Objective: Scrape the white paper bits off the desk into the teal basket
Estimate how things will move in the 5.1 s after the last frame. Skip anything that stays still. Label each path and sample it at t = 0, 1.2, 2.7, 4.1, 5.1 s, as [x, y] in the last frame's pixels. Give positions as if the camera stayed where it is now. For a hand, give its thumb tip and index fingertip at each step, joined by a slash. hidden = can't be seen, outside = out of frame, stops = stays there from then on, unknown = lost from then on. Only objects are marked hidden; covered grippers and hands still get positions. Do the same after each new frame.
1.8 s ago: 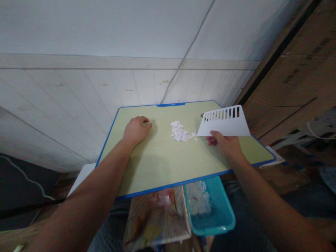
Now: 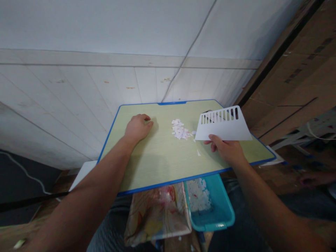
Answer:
white slotted plastic scraper: [224, 126] [233, 148] [236, 144] [229, 148] [220, 117]
right hand: [208, 135]/[207, 145] [220, 159]/[226, 166] [220, 154]/[226, 163] [216, 160]/[225, 168] [208, 126]/[210, 128]

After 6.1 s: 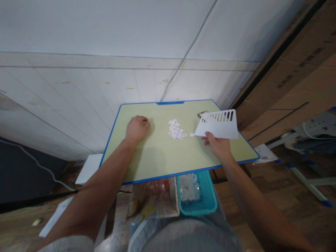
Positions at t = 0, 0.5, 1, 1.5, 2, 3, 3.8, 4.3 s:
white slotted plastic scraper: [217, 126] [216, 130] [217, 130] [218, 131] [214, 131] [211, 135] [208, 147] [207, 150]

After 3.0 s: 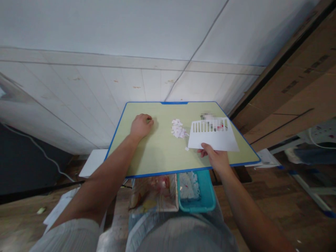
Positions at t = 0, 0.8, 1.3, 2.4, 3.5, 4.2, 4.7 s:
white slotted plastic scraper: [213, 136] [209, 147] [207, 150] [220, 134] [215, 144] [214, 143] [220, 146]
right hand: [200, 144]/[201, 152] [203, 158]/[206, 165] [202, 161]/[207, 165] [207, 140]/[208, 150] [202, 149]/[206, 163] [202, 150]/[206, 163] [207, 154]/[212, 165]

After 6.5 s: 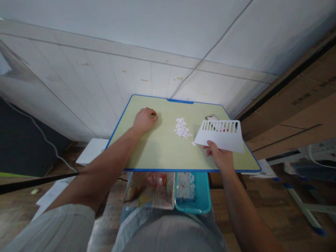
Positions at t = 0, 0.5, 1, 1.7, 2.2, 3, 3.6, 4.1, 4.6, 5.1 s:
white slotted plastic scraper: [220, 136] [223, 143] [222, 144] [217, 149] [221, 144] [225, 144] [220, 151] [223, 150] [222, 145] [219, 150]
right hand: [207, 139]/[207, 147] [208, 149]/[210, 158] [209, 152]/[212, 162] [206, 157]/[211, 165] [209, 152]/[212, 163] [212, 150]/[213, 157] [210, 159]/[216, 170] [211, 159]/[216, 167] [208, 150]/[210, 160] [210, 159]/[215, 168]

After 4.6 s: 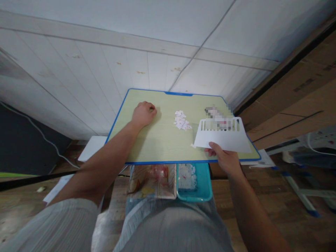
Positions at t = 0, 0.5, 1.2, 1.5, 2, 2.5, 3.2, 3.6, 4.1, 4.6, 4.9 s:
white slotted plastic scraper: [222, 136] [218, 142] [217, 144] [218, 142] [222, 137] [220, 126] [204, 133] [200, 138] [200, 147] [202, 145] [217, 118]
right hand: [208, 142]/[210, 151] [209, 150]/[214, 159] [207, 153]/[213, 160] [208, 151]/[214, 159] [209, 144]/[213, 155] [204, 130]/[206, 134] [191, 142]/[196, 156] [186, 146]/[192, 161] [185, 155]/[190, 168] [189, 152]/[191, 165] [202, 126]/[204, 134]

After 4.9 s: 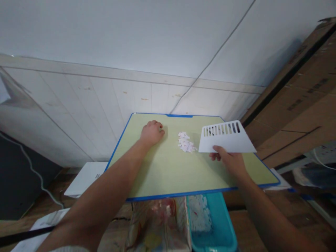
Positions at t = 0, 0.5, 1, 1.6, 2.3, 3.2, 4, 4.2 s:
white slotted plastic scraper: [226, 139] [220, 137] [212, 126] [190, 137] [214, 127] [218, 143] [224, 146] [230, 154]
right hand: [211, 148]/[214, 157] [206, 143]/[209, 150] [201, 134]/[203, 138] [193, 137]/[194, 140] [198, 137]/[202, 143] [204, 153]/[205, 165] [208, 157]/[213, 169] [215, 166]/[224, 177]

